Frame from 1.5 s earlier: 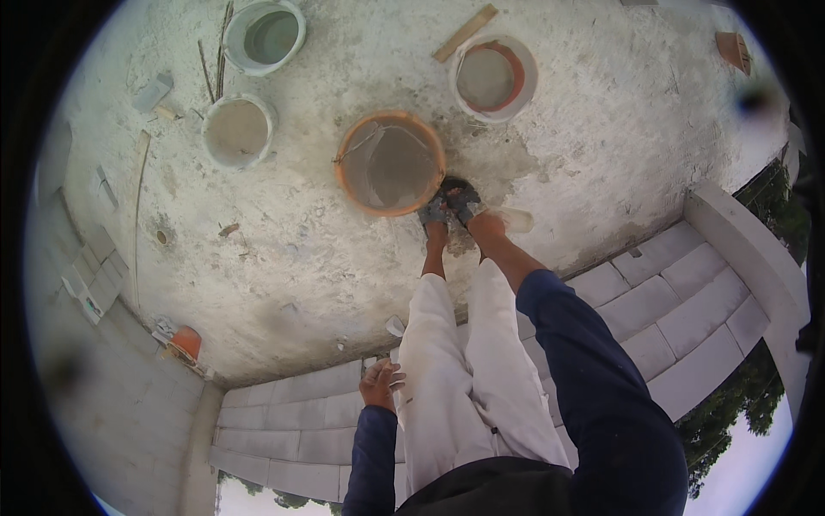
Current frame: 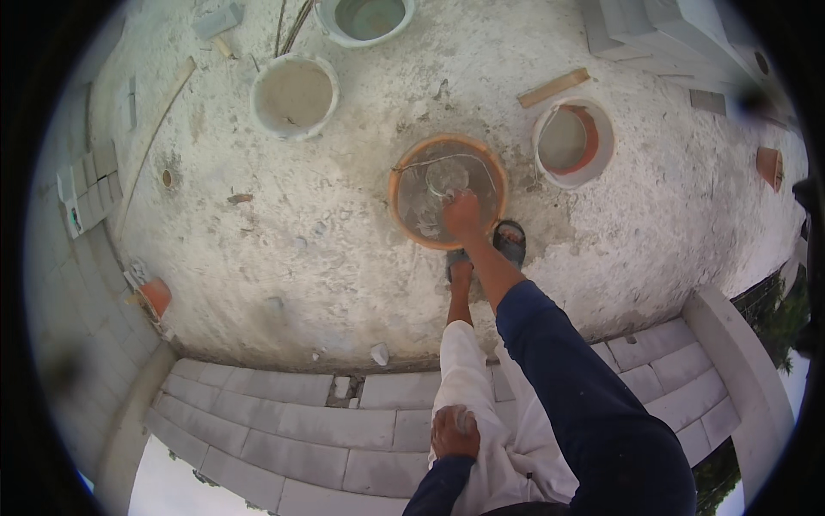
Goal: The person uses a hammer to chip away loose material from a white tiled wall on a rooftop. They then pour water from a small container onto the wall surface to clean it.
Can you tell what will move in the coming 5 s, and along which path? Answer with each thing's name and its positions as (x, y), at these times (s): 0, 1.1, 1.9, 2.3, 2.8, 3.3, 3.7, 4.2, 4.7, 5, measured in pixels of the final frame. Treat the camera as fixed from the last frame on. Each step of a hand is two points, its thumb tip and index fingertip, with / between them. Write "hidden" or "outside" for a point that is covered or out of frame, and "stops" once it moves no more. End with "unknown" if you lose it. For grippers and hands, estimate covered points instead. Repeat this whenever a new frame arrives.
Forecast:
translucent plastic jug: (446, 179) (696, 492) outside outside (656, 511) (693, 487) (715, 467) (712, 474) outside outside
left hand: (471, 415)/(462, 408) (657, 142)/(644, 129) (685, 314)/(679, 309) (721, 318)/(719, 312) (734, 300)/(730, 293) (726, 339)/(723, 332) (706, 346)/(703, 337) (681, 335)/(680, 322) (742, 306)/(740, 300) (736, 305)/(731, 296)
right hand: (445, 200)/(451, 195) (678, 500)/(683, 500) outside outside outside (694, 491)/(695, 488) (719, 471)/(721, 467) (712, 479)/(715, 476) outside outside

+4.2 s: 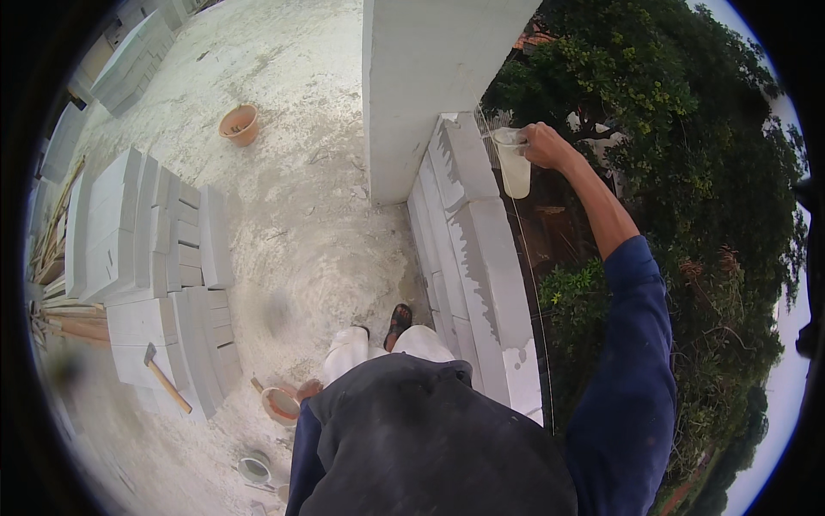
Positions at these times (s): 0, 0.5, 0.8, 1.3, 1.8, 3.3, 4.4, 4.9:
translucent plastic jug: (513, 163) (545, 387) (572, 447) (579, 479) (505, 378) outside (544, 501) outside
left hand: (320, 386)/(315, 386) (281, 329)/(282, 325) (287, 329)/(288, 327) (339, 329)/(340, 326) (360, 289)/(361, 287) (430, 385)/(428, 381) (456, 379)/(457, 370) (463, 445)/(462, 440)
right hand: (525, 150)/(522, 142) (557, 379)/(556, 373) (580, 458)/(583, 451) (572, 493)/(579, 490) (510, 391)/(510, 390) outside (543, 504)/(541, 503) outside

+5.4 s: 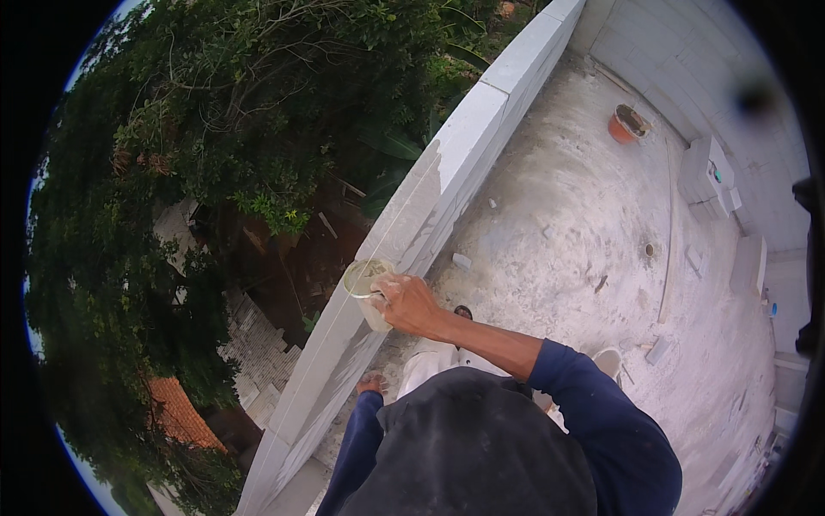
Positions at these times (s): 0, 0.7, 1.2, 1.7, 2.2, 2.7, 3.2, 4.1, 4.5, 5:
translucent plastic jug: (370, 292) (425, 195) (390, 273) (532, 244) (533, 403) (545, 400) (558, 396) (526, 140) (487, 94) (533, 36)
left hand: (379, 374)/(378, 372) (363, 374)/(361, 372) (367, 363)/(365, 360) (381, 386)/(380, 382) (396, 390)/(389, 388) (401, 390)/(397, 387) (445, 366)/(440, 366) (427, 222)/(410, 215) (418, 211)/(403, 218) (467, 139)/(450, 148)
right hand: (373, 298)/(377, 285) (434, 177)/(442, 175) (397, 234)/(405, 241) (553, 246)/(548, 248) (538, 401)/(537, 403) (517, 391)/(518, 391) (556, 398)/(555, 401) (538, 146)/(540, 146) (494, 79)/(495, 85) (535, 31)/(537, 35)

